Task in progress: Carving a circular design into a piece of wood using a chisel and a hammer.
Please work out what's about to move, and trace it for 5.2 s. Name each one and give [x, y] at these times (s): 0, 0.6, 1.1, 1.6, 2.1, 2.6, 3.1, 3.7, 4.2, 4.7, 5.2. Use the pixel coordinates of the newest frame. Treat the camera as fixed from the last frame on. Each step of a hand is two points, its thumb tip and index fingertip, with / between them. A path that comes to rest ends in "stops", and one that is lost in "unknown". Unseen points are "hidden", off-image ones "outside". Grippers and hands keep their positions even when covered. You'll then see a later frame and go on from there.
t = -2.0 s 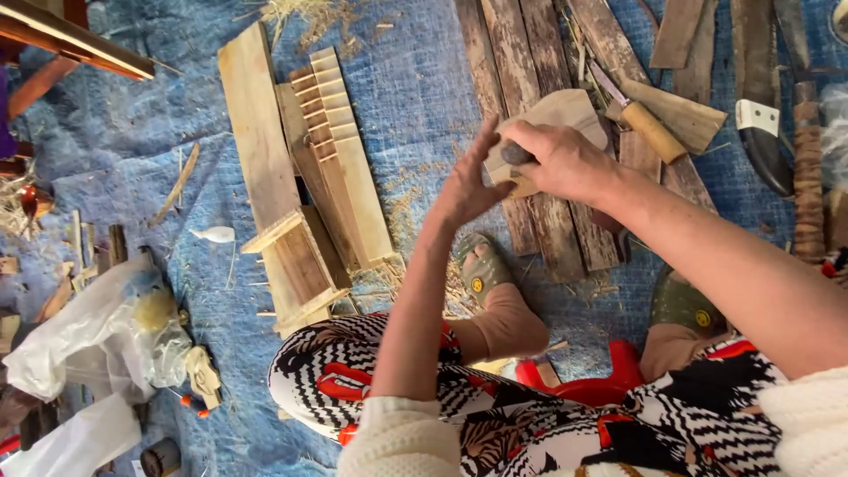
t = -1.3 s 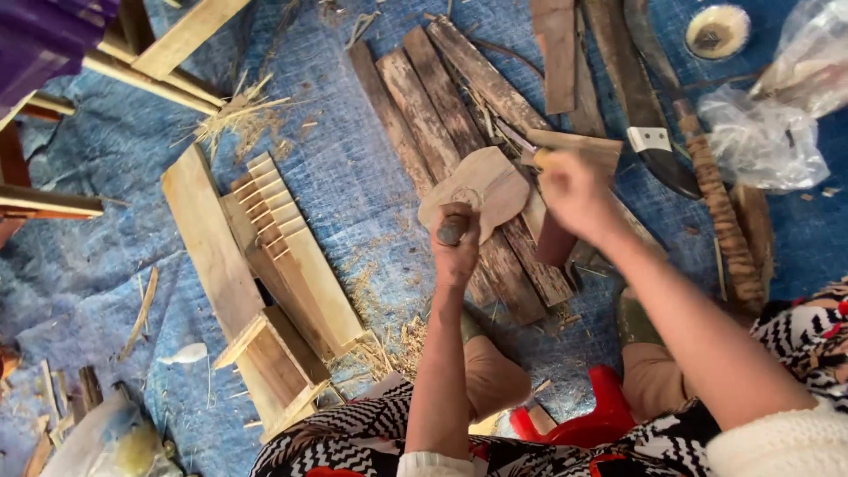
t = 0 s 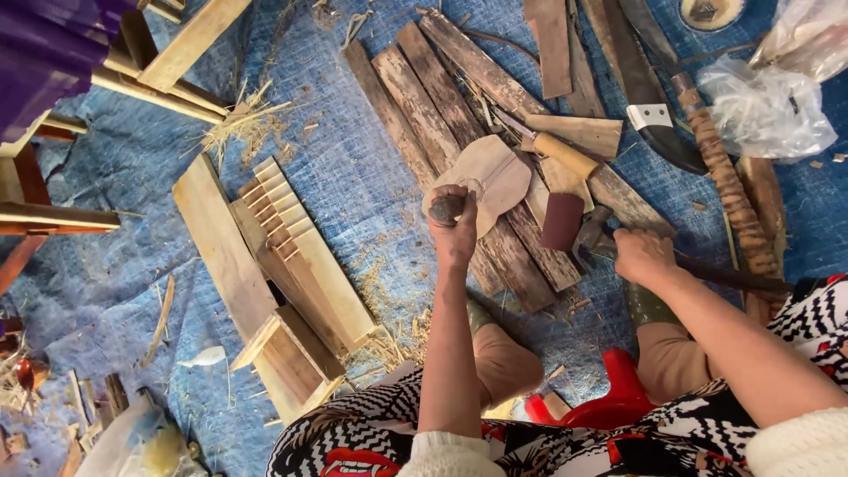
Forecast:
wooden-handled chisel: [448, 208] [480, 221] [460, 219] [457, 213] [456, 215] [462, 217] [459, 214] [460, 215] [491, 231] [480, 217] [477, 218]
rusty claw hammer: [662, 258] [571, 248] [476, 252] [537, 287] [470, 264] [482, 261] [584, 294] [570, 282] [514, 288] [606, 224] [630, 226]
left hand: [471, 194]/[465, 194] [488, 213]/[491, 225] [481, 214]/[463, 210] [470, 208]/[455, 206] [475, 215]/[458, 211] [474, 209]/[467, 209] [471, 214]/[460, 209] [470, 217]/[458, 212] [489, 225]/[482, 218] [487, 221]/[475, 214] [489, 211]/[477, 212]
right hand: [618, 254]/[621, 231] [542, 253]/[560, 238] [458, 257]/[456, 230] [486, 300]/[498, 300] [454, 262]/[443, 225] [466, 251]/[454, 224] [557, 302]/[567, 303] [537, 302]/[544, 288] [480, 289]/[487, 263] [603, 224]/[626, 196] [601, 224]/[625, 209]

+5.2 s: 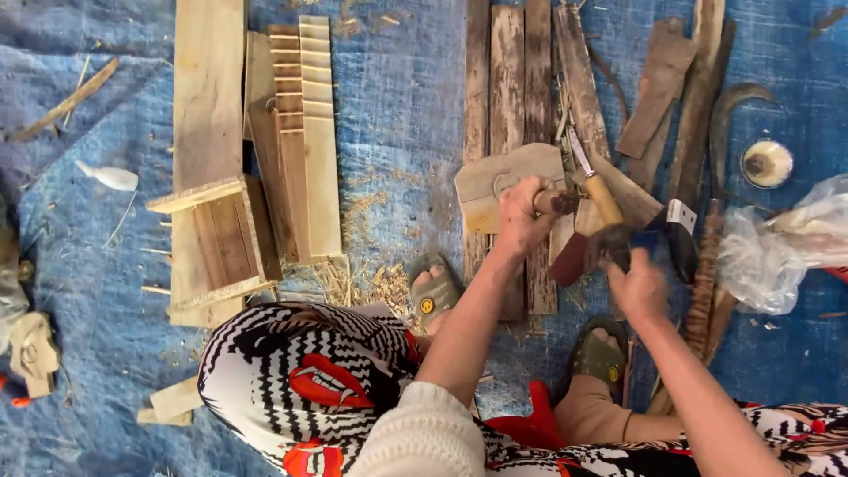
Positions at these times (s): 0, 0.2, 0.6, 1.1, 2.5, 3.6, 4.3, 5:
wooden-handled chisel: [549, 203] [551, 206] [555, 202] [522, 188] [526, 246] [551, 223] [532, 189] [566, 202]
rusty claw hammer: [628, 276] [635, 300] [630, 295] [625, 290] stops
left hand: [564, 203]/[554, 198] [567, 208]/[555, 201] [557, 215]/[548, 188] [491, 209]/[483, 176] [484, 202]/[485, 171] [500, 216]/[484, 175] [501, 221]/[487, 176] [576, 209]/[573, 193]
right hand: [605, 263]/[630, 260] [603, 280]/[621, 276] [593, 195]/[604, 177] [537, 182]/[544, 178] [526, 284]/[544, 258] [568, 250]/[575, 230] [541, 194]/[552, 206] [612, 173]/[612, 177]

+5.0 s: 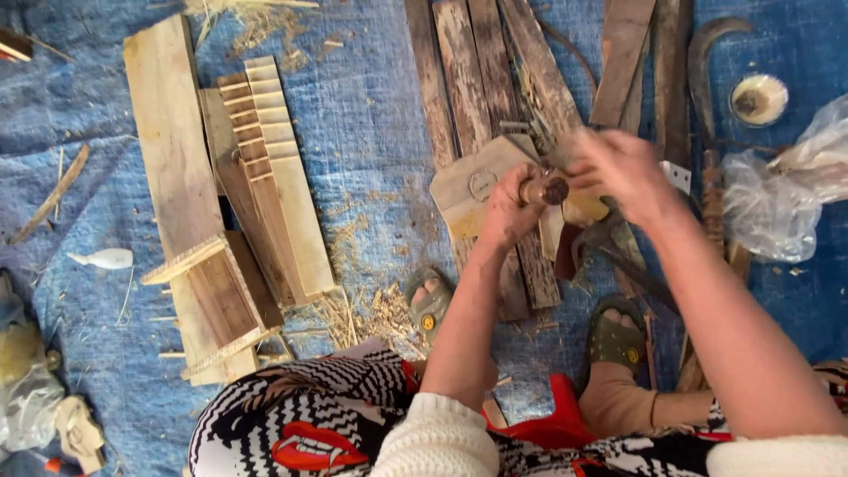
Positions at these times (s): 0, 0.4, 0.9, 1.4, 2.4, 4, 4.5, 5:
wooden-handled chisel: [538, 189] [524, 183] [519, 183] [508, 180] [502, 173] hidden hidden hidden
rusty claw hammer: [628, 265] [635, 271] [714, 280] [567, 249] hidden hidden hidden hidden
left hand: [550, 194]/[542, 179] [538, 187]/[533, 176] [536, 188]/[528, 181] [530, 189]/[520, 180] [525, 185]/[511, 164] unknown
right hand: [575, 151]/[581, 152] [617, 273]/[628, 262] [622, 277]/[652, 273] [529, 241]/[527, 184] [572, 183]/[586, 169] [572, 256]/[557, 238] unknown

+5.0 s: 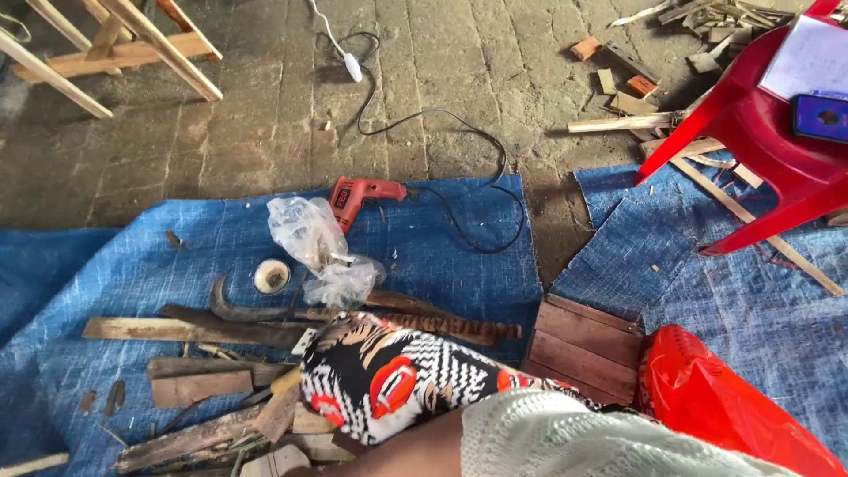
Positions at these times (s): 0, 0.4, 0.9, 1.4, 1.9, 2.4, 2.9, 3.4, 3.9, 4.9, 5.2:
wooden-handled chisel: hidden outside outside outside outside outside outside outside outside [189, 461] [206, 456]
rusty claw hammer: hidden [299, 374] [334, 394] [298, 417] outside [165, 458] [215, 473] [214, 465] [324, 395] [220, 471] [220, 471]
left hand: [249, 436]/[229, 438] [150, 474]/outside outside outside outside outside outside outside outside outside outside
right hand: outside [299, 379]/[296, 376] [335, 401]/[331, 387] [294, 428]/[301, 420] outside outside/[146, 476] outside/[217, 471] outside/[225, 464] [323, 411]/[324, 389] [190, 426]/[195, 411] [213, 430]/[205, 418]

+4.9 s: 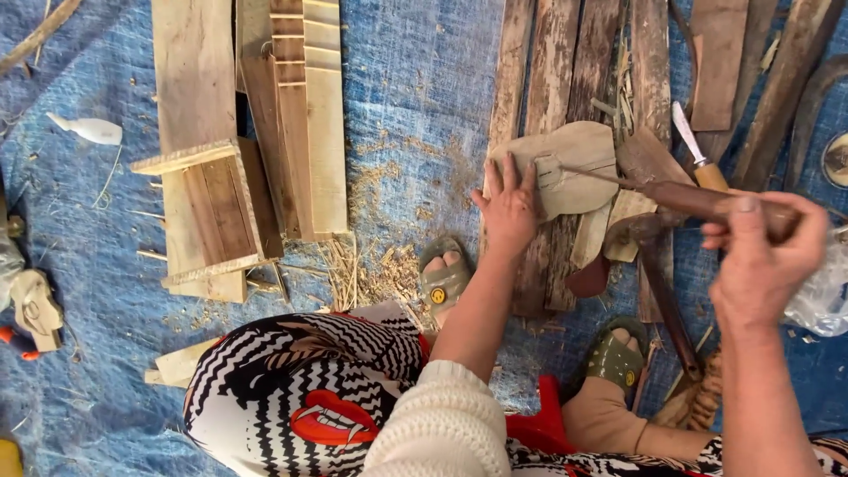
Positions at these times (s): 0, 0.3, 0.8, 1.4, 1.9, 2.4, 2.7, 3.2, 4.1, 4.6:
wooden-handled chisel: [669, 195] [683, 231] [675, 248] [631, 269] [622, 264] [624, 258] [624, 256] [588, 236] [595, 214] [598, 211]
shaped wood piece with circular mark: [553, 170] [560, 170] [554, 179] [553, 186] [553, 188] [555, 186] [555, 187] [552, 185] [561, 182] [561, 182]
left hand: [526, 198]/[529, 163] [518, 182]/[512, 136] [512, 199]/[492, 186] [552, 241]/[495, 200] [552, 242]/[495, 201] [553, 241]/[496, 200] [552, 241]/[495, 200] [548, 242]/[494, 199] [606, 224]/[619, 183] [628, 218]/[636, 206]
right hand: [743, 198]/[771, 196] [733, 241]/[763, 228] [691, 275]/[721, 255] [654, 300]/[685, 287] [641, 288]/[672, 277] [644, 277]/[674, 269] [646, 273]/[675, 267] [589, 250]/[607, 240] [597, 246]/[631, 201] [637, 284]/[652, 275]

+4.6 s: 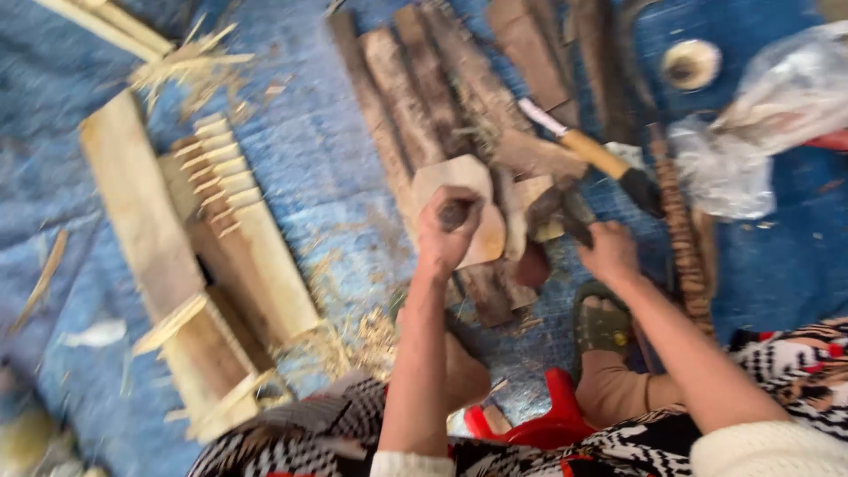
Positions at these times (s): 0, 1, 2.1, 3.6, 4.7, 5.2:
rusty claw hammer: [596, 249] [559, 240] [559, 248] [553, 258] [607, 289] [533, 293]
left hand: [478, 207]/[476, 196] [475, 200]/[470, 194] [475, 199]/[464, 192] [473, 205]/[456, 209] [495, 212]/[478, 212] [492, 220]/[482, 213]
right hand: [581, 248]/[591, 235] [522, 276]/[532, 258] [529, 265]/[547, 265] [525, 270]/[542, 266] [553, 340]/[558, 327] [497, 309]/[505, 285]

